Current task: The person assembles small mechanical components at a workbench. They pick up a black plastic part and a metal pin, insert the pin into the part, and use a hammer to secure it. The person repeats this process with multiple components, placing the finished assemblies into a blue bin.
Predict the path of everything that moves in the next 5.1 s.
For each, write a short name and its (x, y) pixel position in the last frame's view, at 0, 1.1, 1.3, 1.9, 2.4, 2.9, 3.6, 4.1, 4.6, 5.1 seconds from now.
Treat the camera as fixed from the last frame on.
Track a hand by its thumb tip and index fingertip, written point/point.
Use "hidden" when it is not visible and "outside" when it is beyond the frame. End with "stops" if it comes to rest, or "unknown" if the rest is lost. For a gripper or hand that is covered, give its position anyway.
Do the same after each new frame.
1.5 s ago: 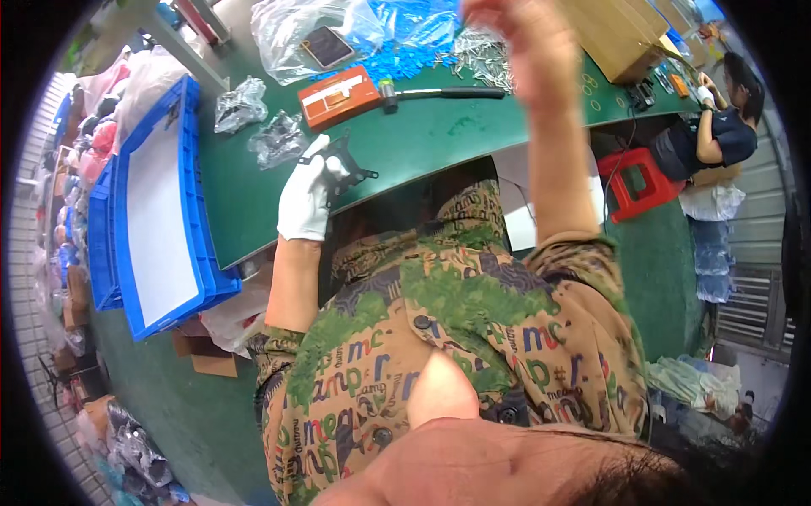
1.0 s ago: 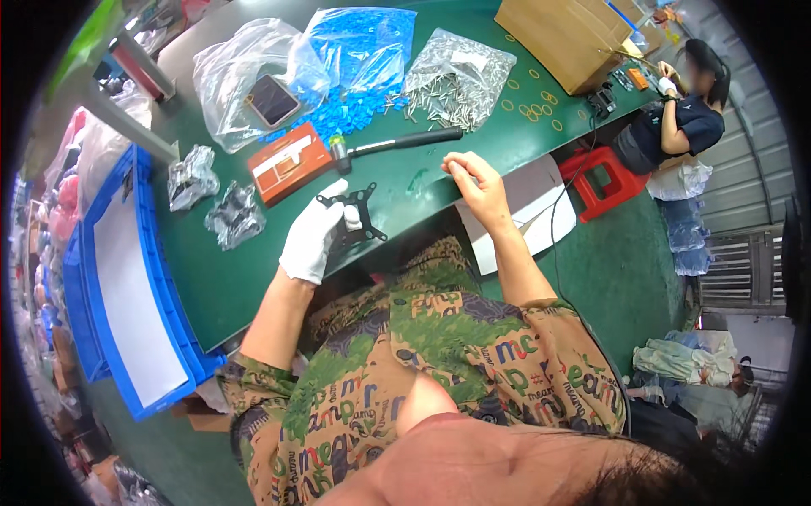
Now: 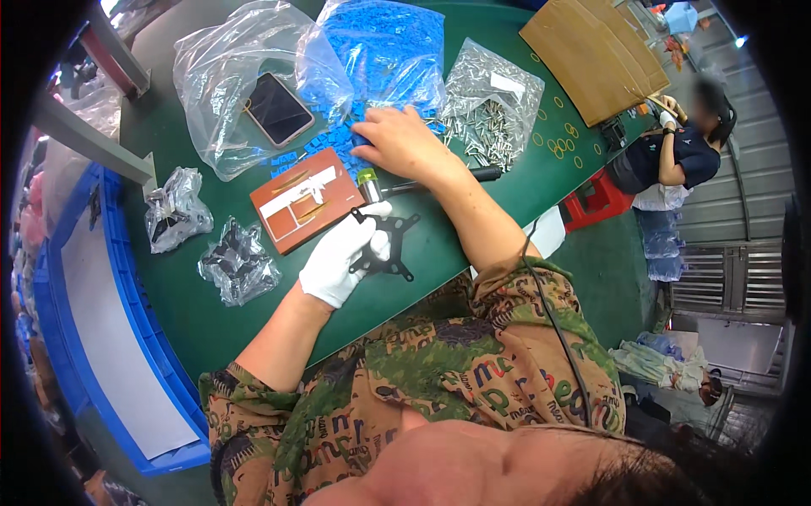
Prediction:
black cross-shaped bracket: (384, 243) (367, 229) (366, 227) (373, 241) (372, 263) (387, 279) (405, 308) (413, 317) (422, 325) (414, 317)
silver metal pin: hidden hidden (423, 128) (398, 173) (370, 227) (385, 241) (411, 281) (417, 292) (422, 299) (423, 288)
left hand: (366, 221)/(384, 209) (350, 205)/(367, 195) (350, 205)/(368, 195) (362, 215)/(377, 207) (374, 227)/(376, 245) (388, 250)/(401, 260) (414, 288)/(425, 300) (418, 299)/(420, 309) (426, 307)/(428, 319) (423, 301)/(424, 313)
right hand: (358, 150)/(358, 135) (449, 135)/(446, 132) (428, 142)/(426, 136) (419, 149)/(417, 146) (377, 229)/(376, 223) (394, 240)/(385, 228) (417, 270)/(408, 265) (423, 283)/(418, 281) (425, 293)/(423, 288) (422, 162)/(431, 162)

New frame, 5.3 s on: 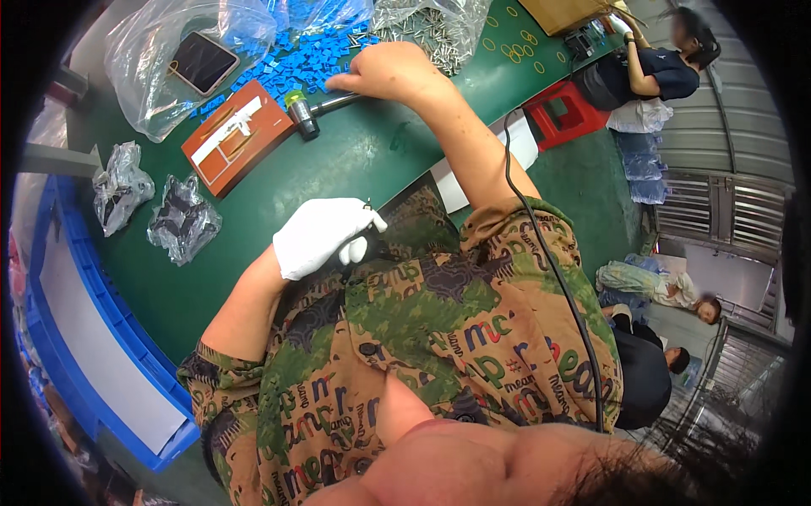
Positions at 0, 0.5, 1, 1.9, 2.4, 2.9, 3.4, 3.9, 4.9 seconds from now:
black cross-shaped bracket: (365, 237) (358, 230) (373, 256) (382, 272) (385, 276) (388, 276) (352, 282) (348, 291) (342, 280)
silver metal pin: (369, 202) (359, 194) hidden hidden hidden hidden (336, 257) (334, 270) (330, 257)
small blue plastic clip: hidden hidden (369, 215) (384, 229) (390, 233) (395, 234) (330, 195) (312, 182) (312, 182)
left hand: (370, 217)/(376, 233) (362, 206)/(369, 223) (377, 233)/(375, 252) (389, 251)/(383, 268) (391, 256)/(381, 272) (389, 251)/(380, 271) (338, 264)/(351, 270) (336, 278)/(346, 278) (335, 265)/(345, 265)
right hand: (336, 84)/(369, 80) (343, 100)/(354, 105) (382, 221)/(390, 222) (398, 244)/(410, 242) (398, 249)/(413, 247) (394, 246)/(412, 245) (334, 195)/(349, 186) (345, 266)/(328, 261) (336, 253)/(327, 249)

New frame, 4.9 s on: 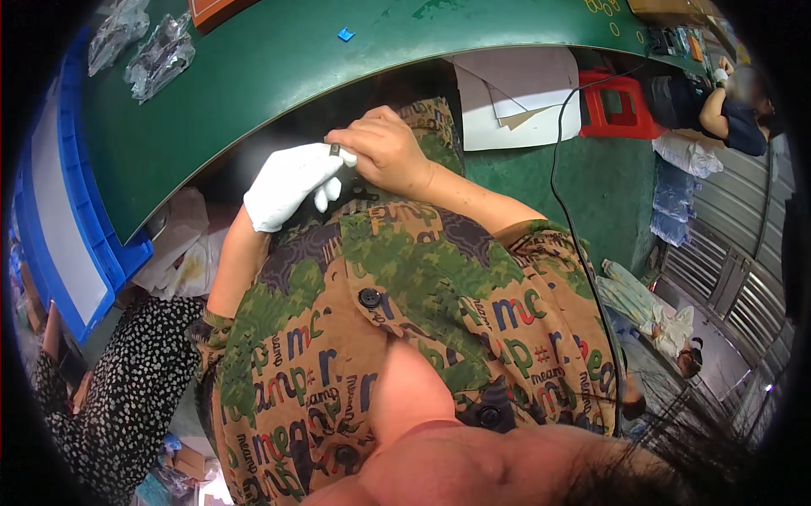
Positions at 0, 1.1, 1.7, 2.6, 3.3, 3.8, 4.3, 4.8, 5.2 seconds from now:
silver metal pin: (335, 149) (336, 144) (344, 135) (340, 150) (345, 147) (347, 150) hidden hidden hidden
left hand: (336, 160)/(350, 165) (330, 153)/(347, 165) (335, 149)/(350, 155) (336, 154)/(344, 163) (332, 152)/(347, 158) (335, 151)/(344, 163) (334, 152)/(340, 160) (335, 147)/(348, 147) (342, 146)/(355, 148)
right hand: (344, 148)/(333, 139) (346, 149)/(335, 140) (354, 133)/(341, 121) (350, 147)/(340, 141) (351, 145)/(333, 134) (358, 149)/(339, 137) (346, 154)/(343, 141) outside outside

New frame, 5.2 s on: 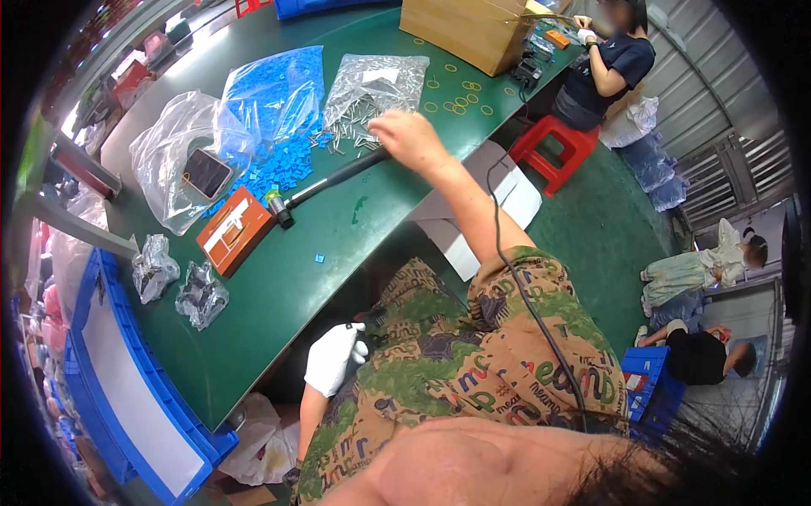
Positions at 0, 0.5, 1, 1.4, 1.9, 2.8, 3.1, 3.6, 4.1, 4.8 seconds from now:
black cross-shaped bracket: (361, 343) (361, 349) (359, 344) (354, 340) (354, 345) (358, 356) (358, 356) (358, 360) (359, 358) (366, 360)
small blue plastic clip: (319, 258) (319, 258) (319, 258) (319, 258) (319, 258) (319, 258) (319, 258) (319, 258) (332, 291) (350, 334)
silver metal pin: hidden (332, 134) (322, 232) (338, 325) (333, 325) (341, 335) (343, 337) (341, 341) (350, 336) (355, 339)
left hand: (352, 331)/(362, 328) (351, 338)/(362, 334) (344, 333)/(354, 328) (338, 331)/(345, 329) (343, 334)/(347, 334) (343, 343)/(356, 341) (344, 343)/(356, 344) (342, 345)/(353, 345) (351, 344)/(362, 345) (355, 346)/(365, 351)
right hand: (375, 130)/(373, 125) (344, 154)/(338, 153) (336, 228)/(330, 231) (343, 320)/(338, 325) (342, 322)/(330, 317) (349, 330)/(336, 329) (350, 332)/(338, 331) (346, 334)/(339, 328) (315, 258)/(331, 245) (355, 334)/(365, 328)

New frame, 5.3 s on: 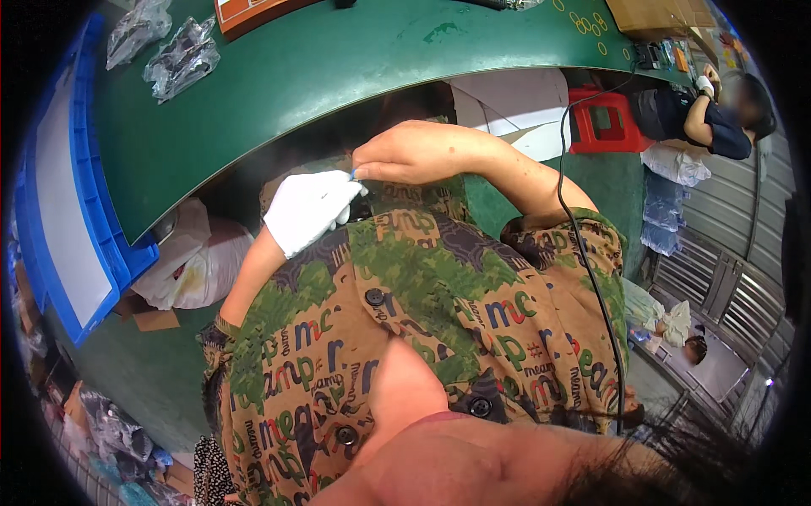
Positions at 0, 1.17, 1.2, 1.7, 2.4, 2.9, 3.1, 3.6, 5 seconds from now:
black cross-shaped bracket: (357, 205) (339, 227) (343, 215) (345, 171) (363, 168) (363, 164) (363, 169) (354, 179) (343, 210)
small blue plastic clip: (352, 176) (343, 226) (343, 226) hidden hidden hidden hidden hidden hidden
silver metal pin: hidden hidden hidden hidden outside (356, 122) (353, 129) (346, 140) (343, 178)
left hand: (352, 186)/(356, 198) (347, 211)/(345, 213) (345, 213)/(345, 210) (343, 165)/(355, 146) (350, 141)/(367, 136) (355, 145)/(373, 147) (357, 146)/(372, 148) (346, 157)/(357, 155) (344, 189)/(349, 200)
right hand: (362, 178)/(370, 175) (355, 222)/(380, 218) (355, 214)/(377, 209) outside outside (364, 114)/(352, 101) (361, 122)/(348, 111) (353, 137)/(338, 127) (367, 140)/(359, 131)

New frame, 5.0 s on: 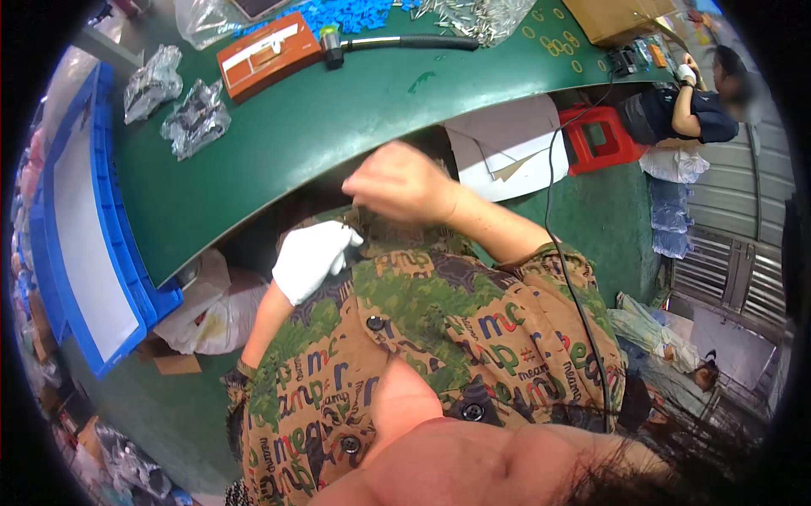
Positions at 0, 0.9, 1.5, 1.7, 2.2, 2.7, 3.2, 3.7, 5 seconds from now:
black cross-shaped bracket: (348, 254) (357, 252) (356, 254) (362, 252) (362, 254) (366, 256) (364, 256) (362, 257) (292, 248)
silver metal pin: (346, 225) (353, 222) (357, 223) (359, 224) (360, 227) (364, 228) (362, 227) hidden hidden
small blue plastic clip: hidden hidden (340, 34) (350, 188) (361, 210) (363, 217) (362, 219) (360, 223) (275, 244)
left hand: (348, 235)/(354, 245) (355, 234)/(362, 243) (354, 233)/(361, 245) (357, 235)/(364, 247) (361, 236)/(363, 249) (363, 238)/(364, 249) (361, 241)/(360, 248) (359, 243)/(357, 248) (264, 217)/(298, 234)
right hand: (364, 190)/(354, 182) (385, 22)/(383, 16) (355, 44)/(357, 36) (359, 183)/(354, 173) (372, 217)/(378, 214) (374, 219)/(385, 214) (373, 220)/(386, 215) (371, 224)/(381, 221) (437, 54)/(431, 50)

